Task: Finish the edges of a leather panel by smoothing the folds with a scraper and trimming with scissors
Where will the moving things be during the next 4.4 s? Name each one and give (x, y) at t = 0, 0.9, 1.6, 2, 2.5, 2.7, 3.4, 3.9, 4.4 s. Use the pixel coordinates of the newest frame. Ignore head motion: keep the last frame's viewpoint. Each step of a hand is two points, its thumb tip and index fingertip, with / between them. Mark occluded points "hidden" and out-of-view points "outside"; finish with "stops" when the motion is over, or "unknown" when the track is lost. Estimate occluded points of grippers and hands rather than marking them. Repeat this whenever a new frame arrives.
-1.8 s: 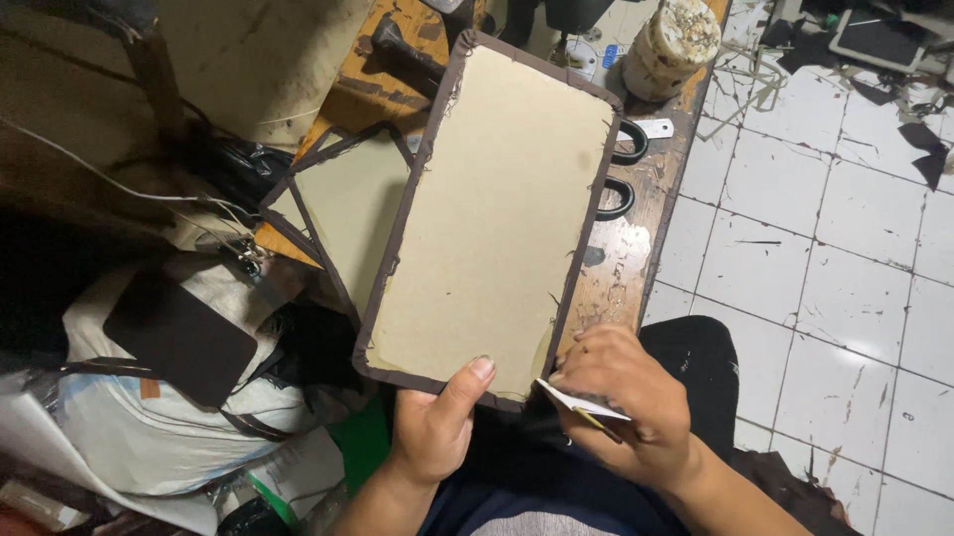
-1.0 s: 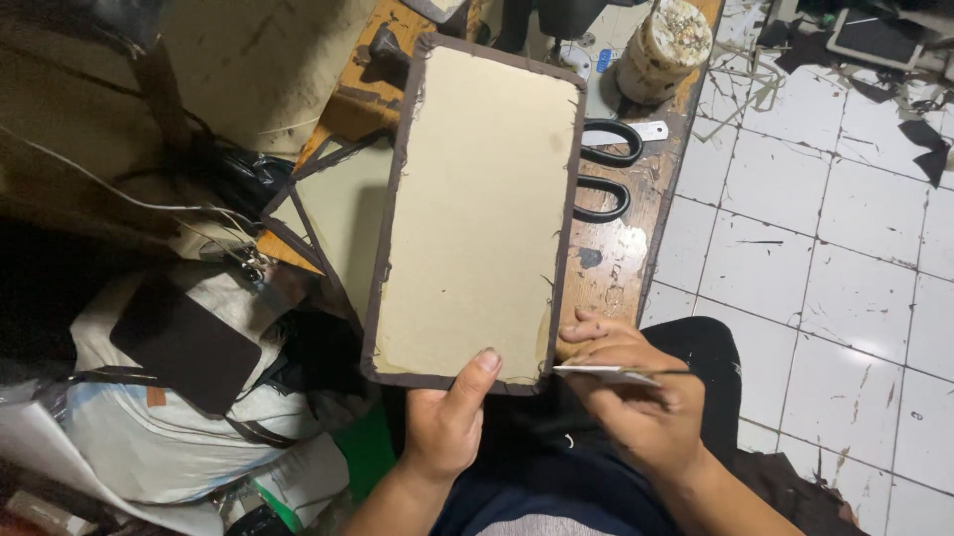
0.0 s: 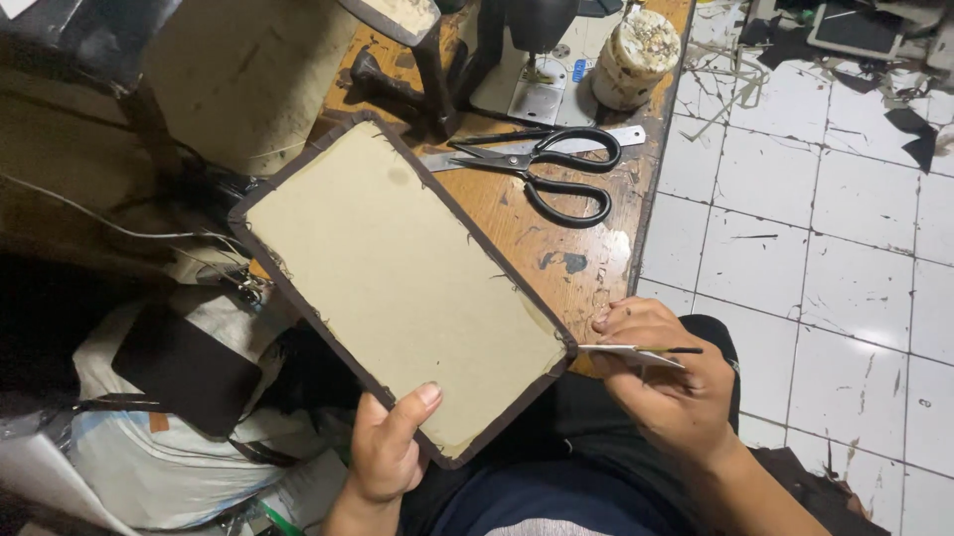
beige panel with dark brown leather edging: (402, 286) (390, 284) (387, 277) (387, 276) (385, 280) (376, 283) (381, 324) stops
flat white scraper with thin stick: (634, 354) (610, 354) (598, 363) (586, 374) (566, 408) (581, 396) (625, 346) (612, 364) (610, 370)
left hand: (429, 390)/(421, 342) (452, 387)/(431, 335) (464, 381)/(437, 330) (466, 375)/(444, 326) (468, 369)/(446, 325) (467, 367)/(433, 321) (447, 381)/(452, 386) (458, 402)/(454, 390) (447, 384)/(448, 385)
right hand: (598, 360)/(603, 349) (576, 354)/(586, 344) (561, 365)/(570, 355) (548, 380)/(557, 368) (536, 406)/(540, 395) (544, 398)/(545, 390) (586, 351)/(594, 343) (579, 366)/(586, 356) (577, 371)/(585, 364)

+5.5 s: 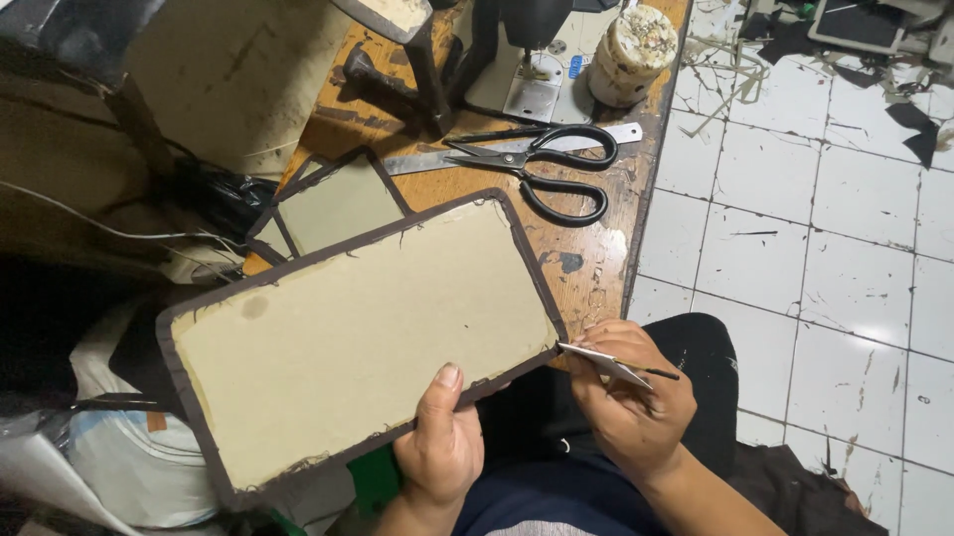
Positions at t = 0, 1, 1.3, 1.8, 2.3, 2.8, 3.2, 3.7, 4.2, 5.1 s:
beige panel with dark brown leather edging: (365, 350) (360, 382) (360, 383) (380, 384) (429, 341) (467, 308) (467, 314) (472, 304) (470, 287) (461, 256)
flat white scraper with thin stick: (607, 365) (595, 372) (598, 363) (590, 348) (664, 272) (659, 279) (641, 277) (617, 316) (578, 375) (562, 381)
left hand: (447, 372)/(413, 333) (485, 387)/(454, 354) (486, 386)/(447, 349) (506, 387)/(480, 357) unknown
right hand: (568, 358)/(581, 353) (551, 363)/(563, 361) (554, 356)/(565, 353) (565, 351)/(569, 344) (630, 275)/(650, 279) (622, 282)/(632, 264) (605, 277)/(618, 271) (584, 319)/(594, 308) (552, 370)/(556, 361) (533, 390)/(534, 378)

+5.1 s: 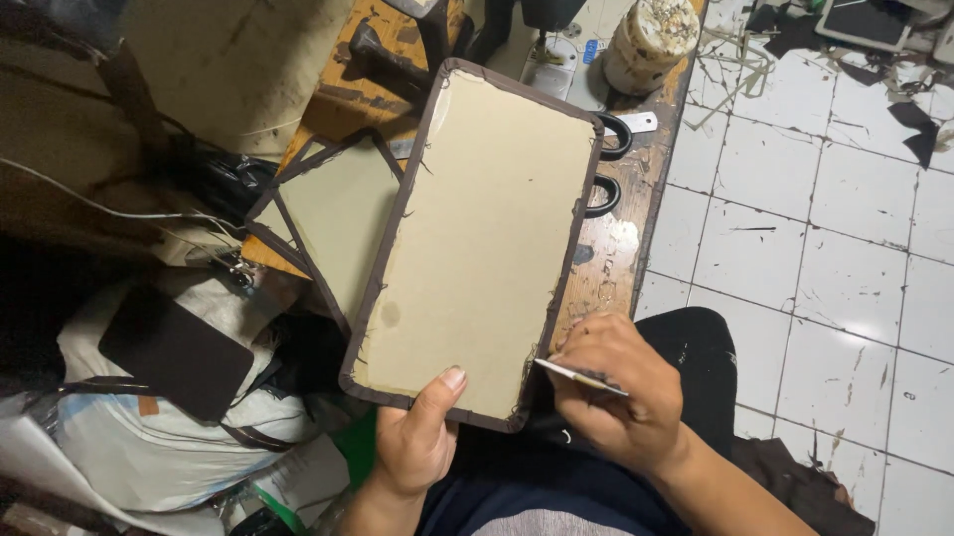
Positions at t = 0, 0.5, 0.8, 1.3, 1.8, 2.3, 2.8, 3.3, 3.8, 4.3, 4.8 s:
beige panel with dark brown leather edging: (474, 246) (465, 237) (463, 235) (445, 232) (425, 258) (403, 254) (395, 253) (389, 247) (380, 237) (383, 227) (370, 231)
flat white scraper with thin stick: (581, 377) (569, 401) (572, 402) (589, 364) (637, 343) (625, 358) (625, 347) (598, 363) (603, 351) (570, 393) (615, 355)
left hand: (453, 376)/(410, 313) (455, 363)/(411, 303) (457, 360)/(413, 305) (475, 364)/(440, 314) (432, 370)/(426, 317) (431, 368)/(415, 313) (445, 369)/(421, 312) (457, 363)/(430, 307) (466, 357)/(439, 306) (473, 341)/(440, 291) (476, 330)/(443, 285)
right hand: (551, 385)/(553, 374) (544, 403)/(545, 390) (546, 401)/(546, 386) (557, 374)/(558, 370) (603, 353)/(603, 344) (593, 359)/(603, 346) (583, 343)/(597, 339) (569, 351)/(580, 340) (562, 351)/(575, 343) (544, 383)/(549, 374) (569, 359)/(575, 347)

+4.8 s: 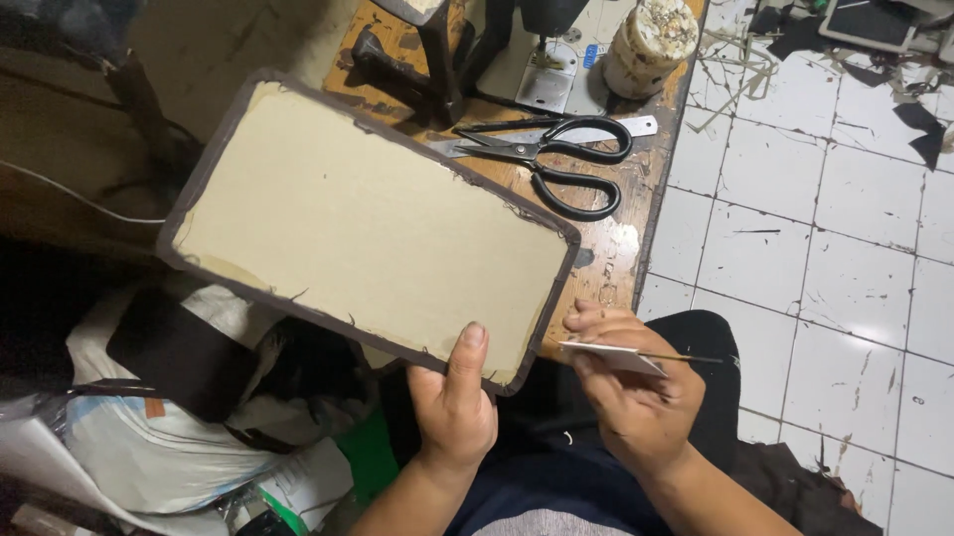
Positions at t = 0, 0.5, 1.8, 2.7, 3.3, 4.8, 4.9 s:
beige panel with dark brown leather edging: (370, 235) (378, 273) (372, 279) (358, 307) (360, 333) (427, 298) (423, 294)
flat white scraper with thin stick: (613, 357) (621, 326) (603, 341) (613, 339) (589, 341) (618, 295) (585, 329)
left hand: (475, 333)/(442, 288) (461, 356)/(458, 339) (454, 324)/(422, 280) (468, 334)/(418, 293) (489, 335)/(469, 307) (457, 405)/(424, 356) (465, 401)/(445, 360)
right hand: (566, 361)/(573, 349) (588, 333)/(595, 331) (577, 341)/(584, 336) (574, 333)/(588, 327) (557, 331)/(567, 334) (587, 308)/(596, 296) (556, 325)/(560, 321)

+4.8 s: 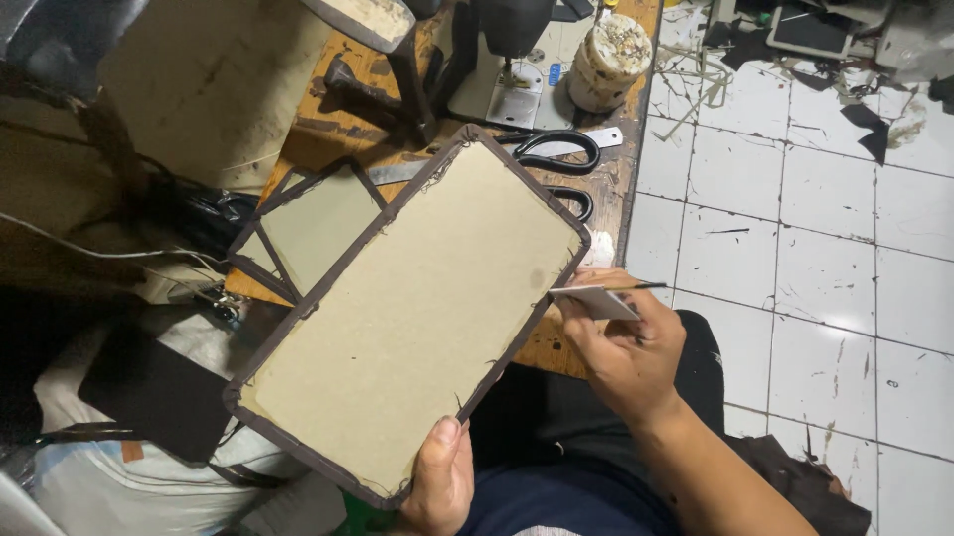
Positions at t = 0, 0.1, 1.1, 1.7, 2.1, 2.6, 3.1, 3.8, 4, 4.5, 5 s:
beige panel with dark brown leather edging: (410, 316) (407, 313) (417, 303) (355, 305) (308, 347) (355, 291) (367, 281) (353, 273) stops
flat white scraper with thin stick: (595, 301) (565, 336) (539, 365) (568, 363) (605, 299) (590, 298) (575, 284) (547, 365) (536, 378) (610, 304) (620, 297)
left hand: (446, 421)/(410, 374) (454, 417)/(431, 377) (477, 411)/(468, 394) (374, 406)/(350, 384) (198, 343)/(195, 332) (300, 311)/(237, 291) (387, 373)/(311, 334) (510, 384)/(503, 379) (500, 393)/(494, 391) (300, 373)/(310, 379) (194, 421)/(214, 435)
right hand: (566, 315)/(574, 303) (538, 334)/(541, 329) (501, 364)/(509, 359) (536, 368)/(541, 361) (580, 302)/(596, 306) (570, 301)/(576, 305) (562, 285)/(574, 282) (532, 372)/(535, 371) (519, 389)/(521, 381) (585, 300)/(605, 306) (600, 287)/(615, 292)

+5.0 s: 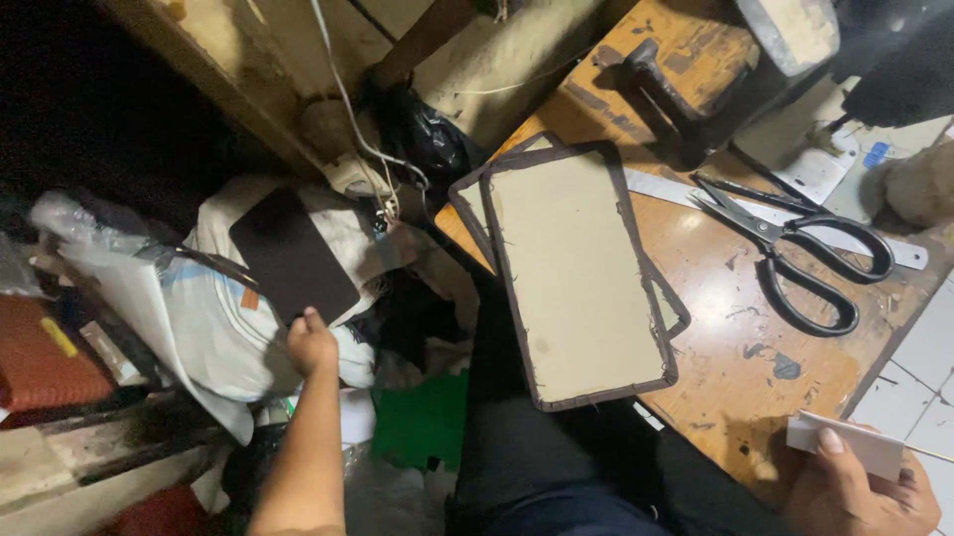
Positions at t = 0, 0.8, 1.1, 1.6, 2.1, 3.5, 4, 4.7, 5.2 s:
flat white scraper with thin stick: (845, 445) (825, 449) (835, 452) (866, 502) (879, 494) (948, 463) (898, 473) (888, 484) (858, 504)
dark brown leather panel with greenish-beige backing: (294, 259) (277, 268) (292, 298) (385, 401) (763, 446) (670, 393) (662, 389) (688, 396) (688, 391)
left hand: (310, 308)/(318, 327) (264, 340)/(273, 333) (288, 362)/(274, 357) (419, 438)/(473, 425) (676, 494)/(736, 503) (580, 486)/(552, 413) (570, 490)/(555, 416) (585, 498)/(573, 413) (588, 493)/(581, 416)
right hand: (828, 422)/(835, 433) (809, 438)/(818, 440) (821, 442)/(825, 439) (848, 499)/(843, 487) (866, 497)/(850, 481) (901, 448)/(915, 464) (861, 458)/(883, 457) (842, 468)/(872, 471) (822, 493)/(845, 488)

